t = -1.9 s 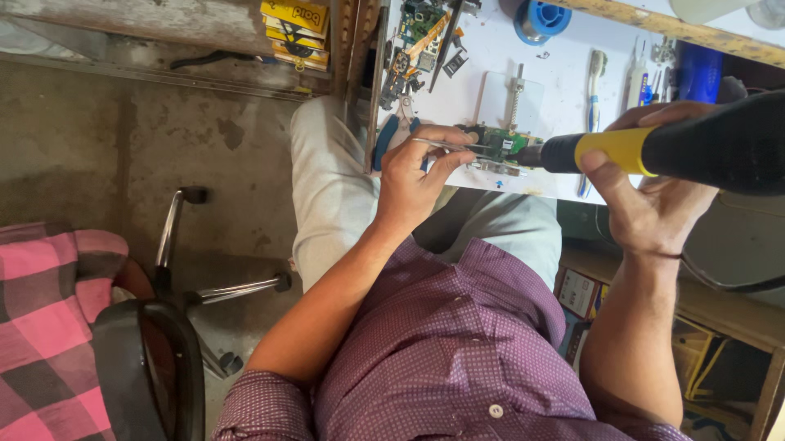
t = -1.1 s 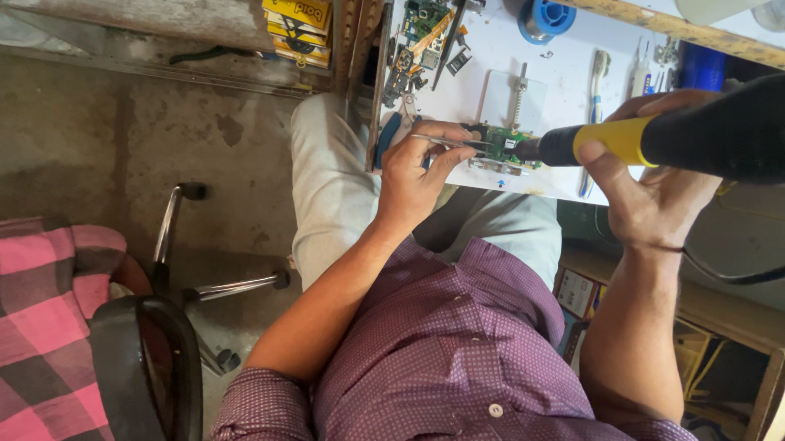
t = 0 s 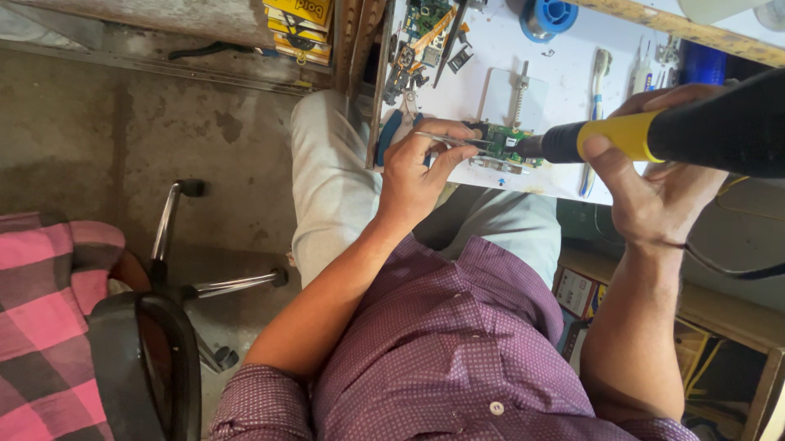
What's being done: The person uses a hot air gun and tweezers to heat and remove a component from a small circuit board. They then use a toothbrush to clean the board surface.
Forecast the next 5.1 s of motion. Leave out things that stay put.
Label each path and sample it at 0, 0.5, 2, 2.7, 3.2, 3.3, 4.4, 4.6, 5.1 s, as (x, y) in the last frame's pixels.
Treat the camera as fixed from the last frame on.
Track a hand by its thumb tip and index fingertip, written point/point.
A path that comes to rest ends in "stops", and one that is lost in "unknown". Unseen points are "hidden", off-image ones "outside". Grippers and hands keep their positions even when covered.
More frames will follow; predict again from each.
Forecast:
black and yellow hot air gun: (669, 134) (671, 137) (681, 143) stops
right hand: (594, 147)/(657, 116) (596, 149)/(652, 124) (617, 158)/(672, 129) (616, 158)/(674, 125) (616, 158)/(674, 131) (616, 159)/(672, 131) (612, 157)/(671, 129) stops

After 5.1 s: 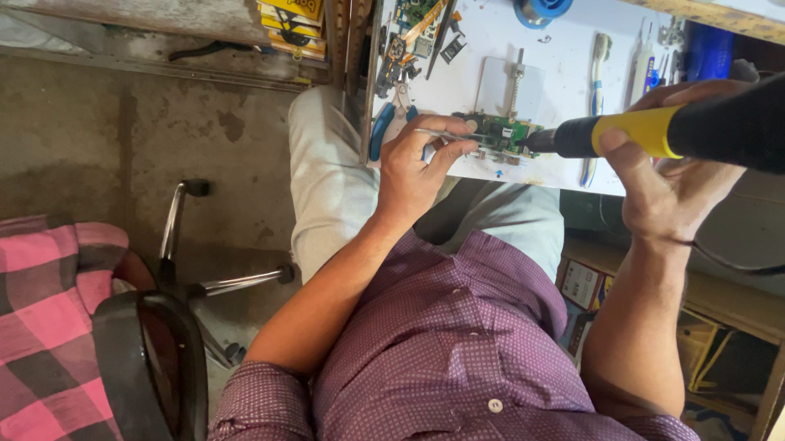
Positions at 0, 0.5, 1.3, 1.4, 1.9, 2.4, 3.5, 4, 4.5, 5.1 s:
black and yellow hot air gun: (679, 130) (680, 129) (669, 132) (667, 132) (664, 128) (661, 127) (674, 132) (681, 141) (680, 145) (678, 150)
metal tweezers: (453, 136) (452, 136) (452, 135) (452, 135) (452, 134) (451, 135) (453, 134) (439, 150) (449, 154) (471, 182)
left hand: (470, 143)/(461, 129) (471, 142)/(461, 128) (470, 141)/(460, 128) (471, 141)/(460, 128) (471, 141)/(461, 127) (470, 141)/(460, 127) (472, 142)/(459, 129) (457, 154)/(447, 141) (466, 158)/(452, 145) (486, 175)/(481, 171)
right hand: (610, 141)/(669, 116) (612, 144)/(675, 112) (601, 144)/(662, 117) (598, 143)/(659, 115) (596, 141)/(653, 112) (593, 141)/(650, 111) (603, 143)/(671, 116) (611, 149)/(676, 123) (609, 155)/(670, 127) (609, 158)/(673, 131)

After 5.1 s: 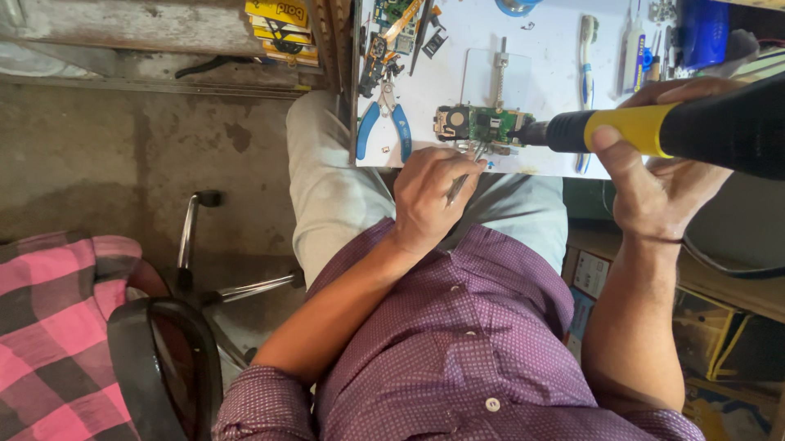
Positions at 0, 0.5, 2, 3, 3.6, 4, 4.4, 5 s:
black and yellow hot air gun: (673, 129) (669, 131) (649, 133) (645, 129) (643, 125) (642, 126) (640, 124) (641, 119)
right hand: (603, 142)/(667, 109) (600, 143)/(666, 113) (578, 144)/(637, 111) (573, 142)/(633, 108) (572, 139)/(631, 105) (570, 140)/(629, 107) (571, 140)/(628, 105) (568, 137)/(629, 100)

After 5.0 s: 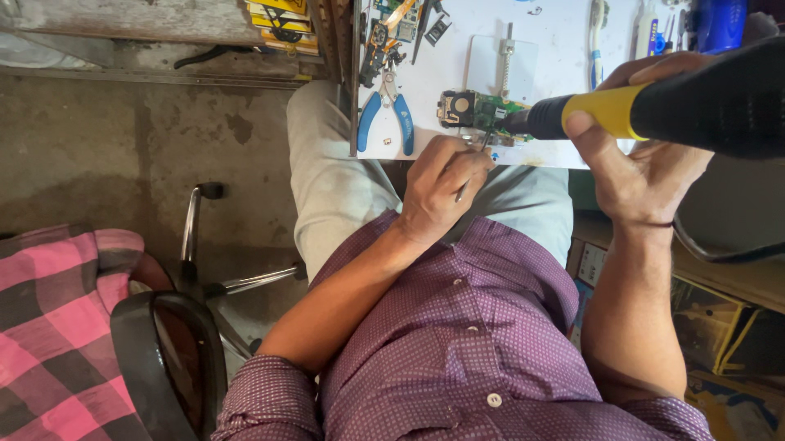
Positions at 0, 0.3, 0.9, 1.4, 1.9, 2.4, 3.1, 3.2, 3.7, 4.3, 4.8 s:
black and yellow hot air gun: (653, 108) (650, 107) (648, 105) (648, 107) (665, 108) (670, 111) (679, 110) (679, 110) (685, 113) (678, 116) (685, 114)
metal tweezers: (471, 169) (471, 169) (471, 170) (471, 170) (471, 169) (471, 167) (447, 99) (447, 95) (448, 92) (440, 122) (471, 154)
left hand: (487, 160)/(484, 161) (486, 159)/(484, 160) (486, 161)/(484, 159) (487, 161)/(485, 159) (489, 161)/(485, 159) (485, 161)/(483, 160) (472, 104)/(445, 87) (473, 101)/(447, 86) (475, 99)/(447, 84) (464, 122)/(440, 110) (491, 146)/(474, 142)
right hand: (576, 127)/(641, 88) (573, 122)/(638, 87) (571, 121)/(635, 83) (571, 123)/(636, 87) (591, 125)/(655, 92) (597, 125)/(664, 93) (606, 126)/(679, 88) (605, 125)/(678, 89) (615, 127)/(687, 92) (609, 129)/(681, 94) (617, 128)/(690, 93)

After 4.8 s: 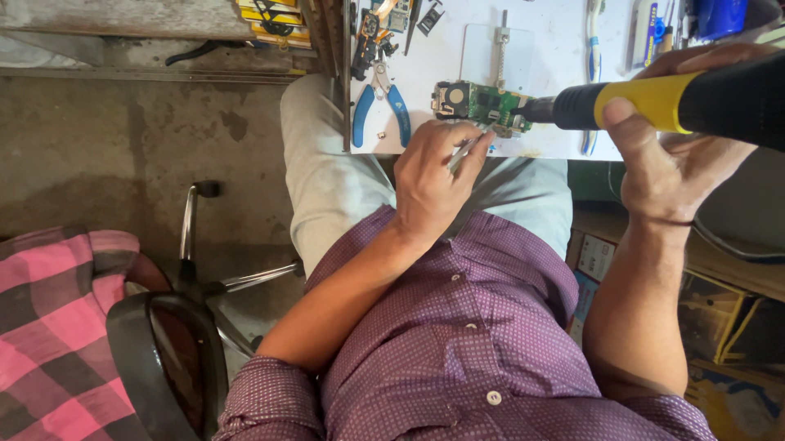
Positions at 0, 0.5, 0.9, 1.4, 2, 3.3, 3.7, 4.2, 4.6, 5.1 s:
black and yellow hot air gun: (686, 102) (681, 103) (677, 103) (672, 105) (669, 104) (670, 103) (663, 98) (647, 86) (647, 79) (647, 76)
metal tweezers: (467, 147) (471, 155) (471, 162) (471, 168) (471, 172) (473, 175) (471, 174) (474, 168) stops
right hand: (615, 117)/(691, 80) (607, 118)/(682, 82) (604, 120)/(681, 82) (602, 123)/(679, 83) (597, 120)/(667, 84) (596, 122)/(672, 77) (586, 118)/(660, 74) (568, 112)/(636, 66) (570, 110)/(631, 64) (569, 110)/(632, 60)

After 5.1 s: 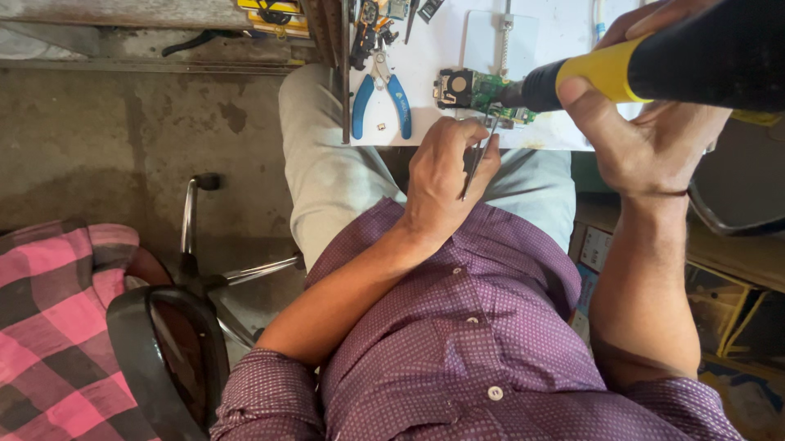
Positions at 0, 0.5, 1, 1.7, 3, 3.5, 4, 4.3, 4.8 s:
black and yellow hot air gun: (654, 64) (652, 64) (649, 65) (674, 59) (668, 56) stops
right hand: (573, 100)/(639, 46) (571, 97)/(640, 47) (570, 99)/(632, 46) (567, 92)/(609, 68) (565, 85)/(608, 65) (567, 87)/(605, 71) stops

